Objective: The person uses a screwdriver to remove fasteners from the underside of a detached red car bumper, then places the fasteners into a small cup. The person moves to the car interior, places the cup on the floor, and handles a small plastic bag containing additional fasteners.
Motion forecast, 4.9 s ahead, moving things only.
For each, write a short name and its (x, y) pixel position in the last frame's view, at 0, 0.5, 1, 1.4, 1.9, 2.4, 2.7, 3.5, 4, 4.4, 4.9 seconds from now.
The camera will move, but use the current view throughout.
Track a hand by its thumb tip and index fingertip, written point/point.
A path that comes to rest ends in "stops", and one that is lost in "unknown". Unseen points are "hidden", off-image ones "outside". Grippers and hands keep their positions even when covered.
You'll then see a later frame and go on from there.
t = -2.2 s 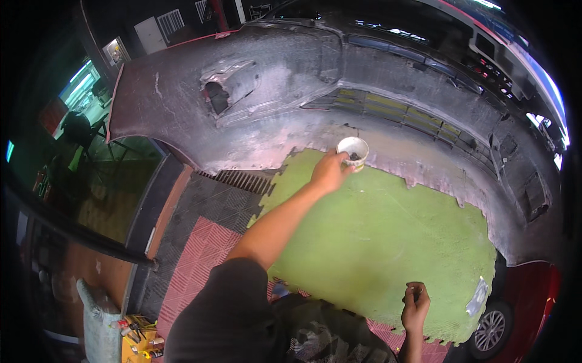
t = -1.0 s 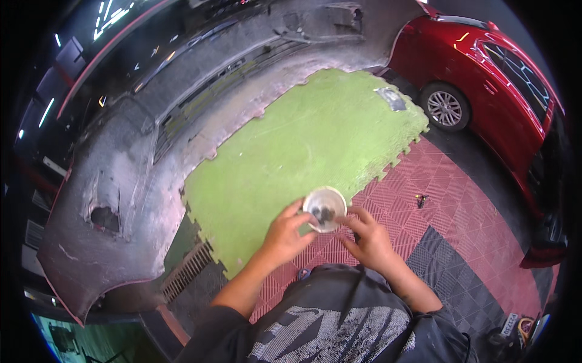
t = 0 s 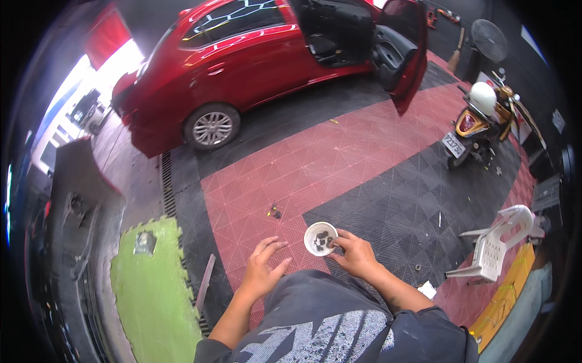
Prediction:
small white plastic cup with yellow label: (321, 239) (348, 185) (373, 202) (385, 133) (357, 72) (348, 56) (341, 56) (347, 55) (351, 58) stops
black and yellow screwdriver: hidden hidden hidden hidden hidden (352, 54) (364, 61) hidden hidden hidden hidden
left hand: (289, 262)/(284, 245) (287, 183)/(288, 173) (303, 112)/(304, 108) (303, 113)/(300, 115) (309, 87)/(308, 89) (345, 58)/(343, 61) (339, 55)/(339, 57) (345, 56)/(341, 51) (350, 60)/(349, 57) (353, 60)/(351, 57) (342, 60)/(341, 61)
right hand: (329, 258)/(331, 248) (348, 198)/(355, 195) (369, 205)/(377, 207) (383, 137)/(390, 140) (358, 74)/(361, 75) (350, 55)/(352, 53) (362, 61)/(364, 60) (350, 72)/(351, 72) stops

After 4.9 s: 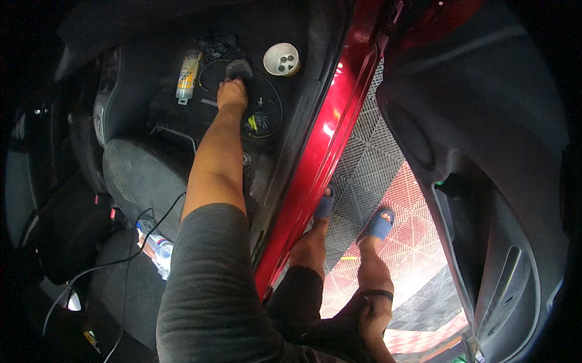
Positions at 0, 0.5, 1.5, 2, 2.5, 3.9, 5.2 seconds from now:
small black plastic bag with yellow tape label: (258, 123) (258, 123) (258, 123) (258, 123) (258, 123) (258, 123) (239, 146)
small translucent gray plastic container: (239, 70) (235, 76) (232, 83) (232, 83) (228, 83) (247, 85) (247, 85)
left hand: (238, 89)/(235, 87) (240, 96)/(238, 92) (275, 57)/(265, 56) (229, 101)/(220, 98) (234, 101)/(224, 101) (269, 135)/(257, 131) (230, 152)/(241, 141)

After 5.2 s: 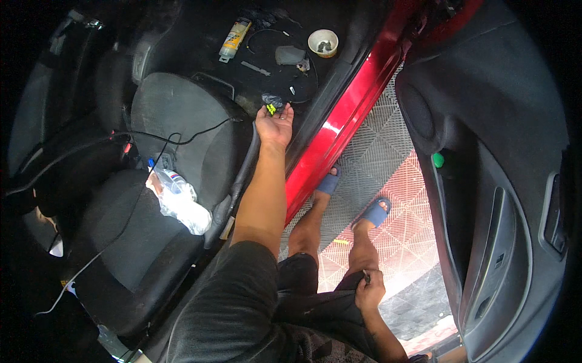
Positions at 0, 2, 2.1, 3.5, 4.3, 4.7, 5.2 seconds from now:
small black plastic bag with yellow tape label: (272, 103) (301, 113) (305, 116) hidden hidden hidden hidden
left hand: (263, 106)/(274, 100) (298, 107)/(296, 103) (300, 112)/(297, 108) unknown

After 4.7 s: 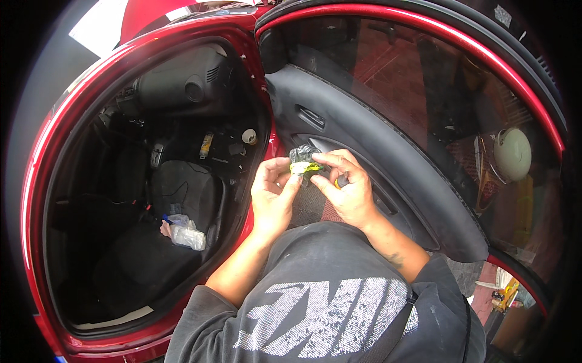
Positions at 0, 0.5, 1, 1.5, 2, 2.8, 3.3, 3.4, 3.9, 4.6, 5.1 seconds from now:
black and yellow screwdriver: (342, 180) (342, 184) (342, 184) (339, 179) (330, 178) (336, 189) (336, 191) (336, 191) (333, 196) hidden hidden
small black plastic bag with yellow tape label: (305, 162) (308, 171) (307, 172) (305, 168) (295, 168) (301, 178) (297, 183) (297, 185) (292, 189) (310, 203) (299, 195)
left hand: (298, 178)/(288, 159) (303, 186)/(294, 173) (306, 190)/(294, 175) (306, 187)/(293, 172) (298, 189)/(283, 178) (291, 187)/(286, 180) (285, 186)/(288, 182) (285, 189)/(287, 184) (304, 197)/(286, 177) (313, 222)/(321, 198) (303, 207)/(305, 182)
right hand: (314, 182)/(315, 157) (315, 185)/(317, 158) (318, 184)/(317, 159) (317, 180)/(315, 154) (310, 180)/(304, 154) (308, 189)/(311, 161) (310, 191)/(312, 168) (309, 190)/(310, 171) (313, 188)/(315, 185) (311, 169)/(313, 171) (311, 193)/(315, 189)

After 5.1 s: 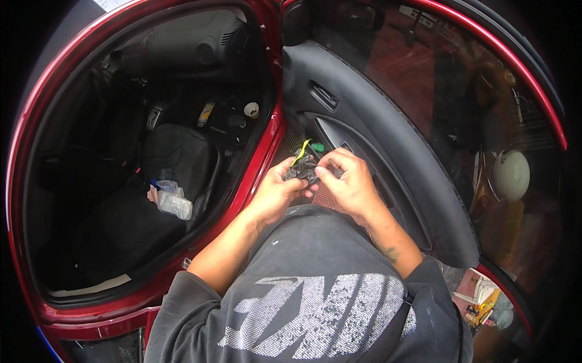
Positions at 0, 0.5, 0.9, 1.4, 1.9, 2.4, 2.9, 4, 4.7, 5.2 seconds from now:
black and yellow screwdriver: hidden (338, 179) (346, 173) (340, 178) (343, 175) (340, 170) (337, 166) (341, 175) (340, 175) (345, 174)
small black plastic bag with yellow tape label: (304, 169) (308, 167) (310, 161) (312, 152) (319, 153) (317, 161) (321, 168) (319, 169) (314, 181) (317, 179)
left hand: (306, 182)/(310, 157) (312, 170)/(307, 155) (303, 158)/(303, 147) (320, 167)/(308, 156) (307, 154)/(308, 154) (306, 166)/(306, 168) (309, 169)/(304, 156) (305, 166)/(303, 153) (298, 171)/(311, 165) (308, 197)/(309, 154)
right hand: (318, 168)/(322, 165) (319, 181)/(323, 173) (324, 175)/(323, 160) (326, 155)/(328, 159) (339, 156)/(336, 159) (321, 163)/(323, 155) (327, 164)/(328, 166) (321, 167)/(324, 161) (327, 167)/(323, 172) (329, 167)/(331, 173)

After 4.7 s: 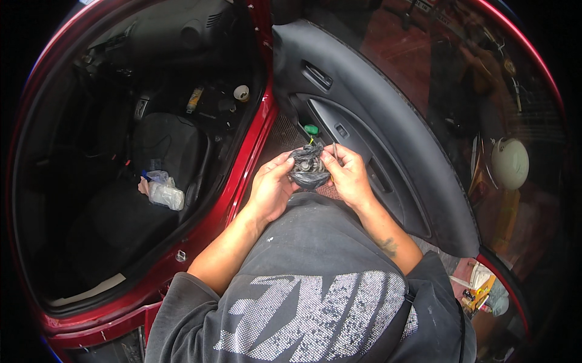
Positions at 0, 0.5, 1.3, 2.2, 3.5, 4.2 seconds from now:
black and yellow screwdriver: (336, 161) (342, 160) (340, 168) (337, 172) (264, 130) (263, 138)
small black plastic bag with yellow tape label: (308, 167) (312, 165) (308, 164) (307, 166) (252, 134) (227, 96)
left hand: (291, 157)/(305, 150) (302, 185)/(303, 139) (293, 178)/(291, 135) (292, 176)/(297, 144) (244, 127)/(251, 126) (221, 91)/(224, 92)
right hand: (322, 153)/(318, 157) (324, 153)/(326, 159) (323, 157)/(325, 160) (324, 160)/(321, 161) (254, 130)/(258, 130) (256, 135)/(258, 141)

